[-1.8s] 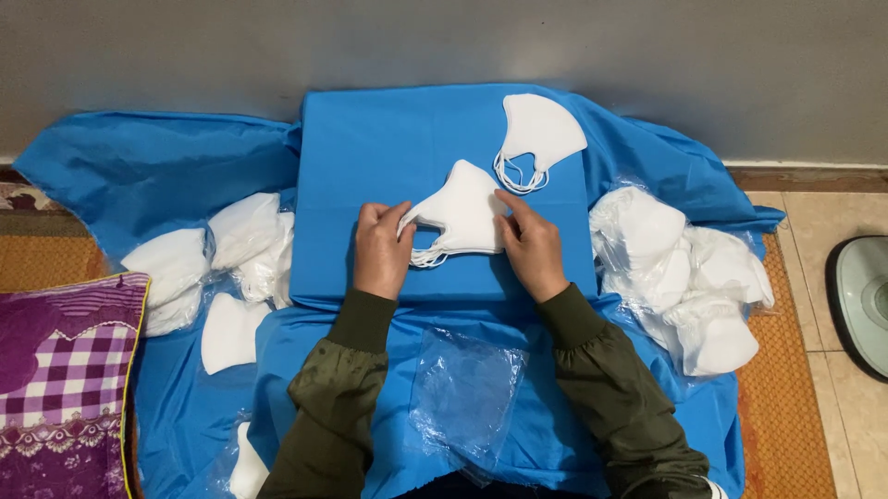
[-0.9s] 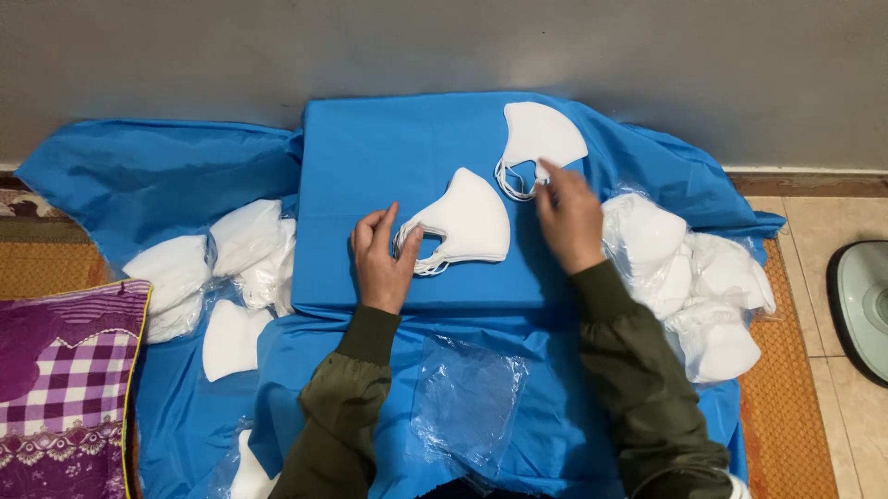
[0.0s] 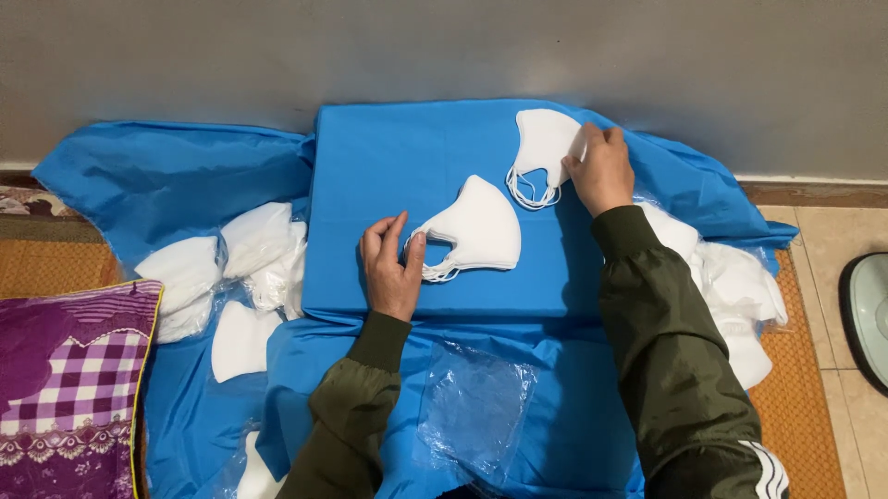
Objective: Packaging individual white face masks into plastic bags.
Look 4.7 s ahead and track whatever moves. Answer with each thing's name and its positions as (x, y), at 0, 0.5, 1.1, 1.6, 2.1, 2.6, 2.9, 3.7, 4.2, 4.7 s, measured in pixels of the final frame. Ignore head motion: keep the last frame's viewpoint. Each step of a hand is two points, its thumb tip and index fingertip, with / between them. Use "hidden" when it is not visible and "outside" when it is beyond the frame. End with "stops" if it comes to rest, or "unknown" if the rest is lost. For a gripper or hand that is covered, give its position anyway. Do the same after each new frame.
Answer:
white face mask: (548, 141) (548, 142) (549, 140) (490, 193) (487, 211) (478, 221) stops
left hand: (420, 235)/(409, 214) (421, 236)/(407, 215) (423, 238)/(401, 207) (457, 242)/(429, 197) (424, 231)/(421, 205) (420, 241)/(416, 218) (423, 247)/(415, 220) (429, 240)/(412, 212) (421, 235)/(407, 210) (420, 235)/(408, 210)
right hand: (569, 159)/(589, 129) (570, 159)/(586, 128) (591, 146)/(592, 144) (536, 210)/(534, 192) (521, 221)/(530, 188) (514, 229)/(514, 201) (508, 236)/(504, 215) (536, 209)/(534, 190) (575, 157)/(592, 118) (569, 158)/(587, 124)

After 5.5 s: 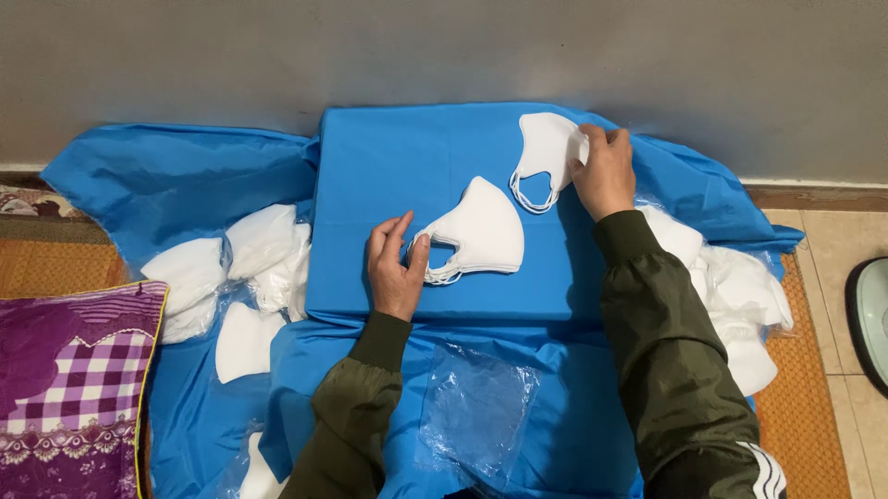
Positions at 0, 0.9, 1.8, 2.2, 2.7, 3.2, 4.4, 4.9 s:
white face mask: (551, 146) (553, 144) (498, 212) (489, 219) (481, 225) stops
left hand: (423, 236)/(411, 211) (426, 237)/(411, 213) (445, 240)/(426, 192) (429, 233)/(425, 206) (430, 242)/(423, 217) (422, 250)/(423, 223) (425, 247)/(414, 206) (424, 244)/(412, 205)
right hand: (575, 161)/(586, 130) (591, 141)/(596, 139) (537, 227)/(544, 202) (521, 233)/(531, 202) (511, 241)/(509, 214) (510, 241)/(504, 223) (579, 153)/(591, 128) (571, 149)/(592, 121)

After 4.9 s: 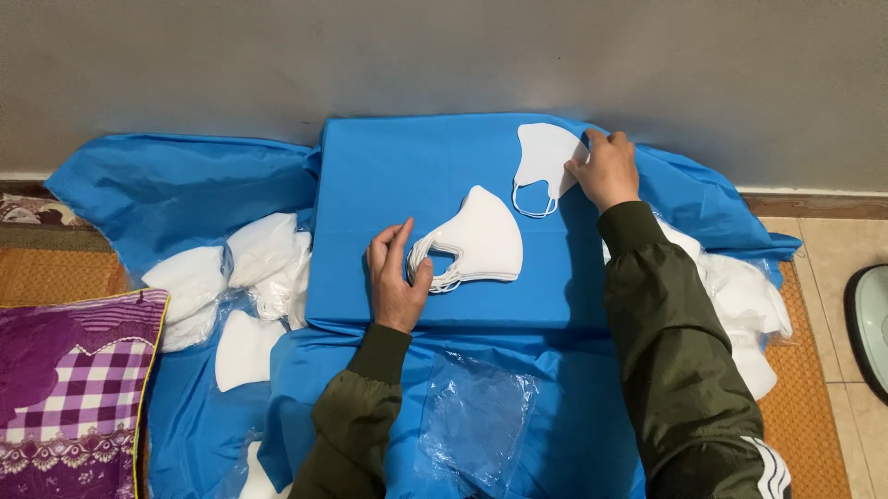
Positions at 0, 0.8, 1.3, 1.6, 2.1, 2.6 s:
white face mask: (549, 155) (550, 158) (562, 134) (530, 173) (498, 216) (489, 227)
left hand: (425, 258)/(413, 220) (425, 256)/(414, 221) (428, 259)/(413, 223) (434, 253)/(414, 208) (436, 244)/(422, 204) (427, 246)/(425, 218)
right hand: (572, 163)/(593, 135) (584, 155)/(587, 149) (600, 133)/(598, 129) (581, 171)/(581, 160) (538, 229)/(544, 199) (525, 238)/(527, 208)

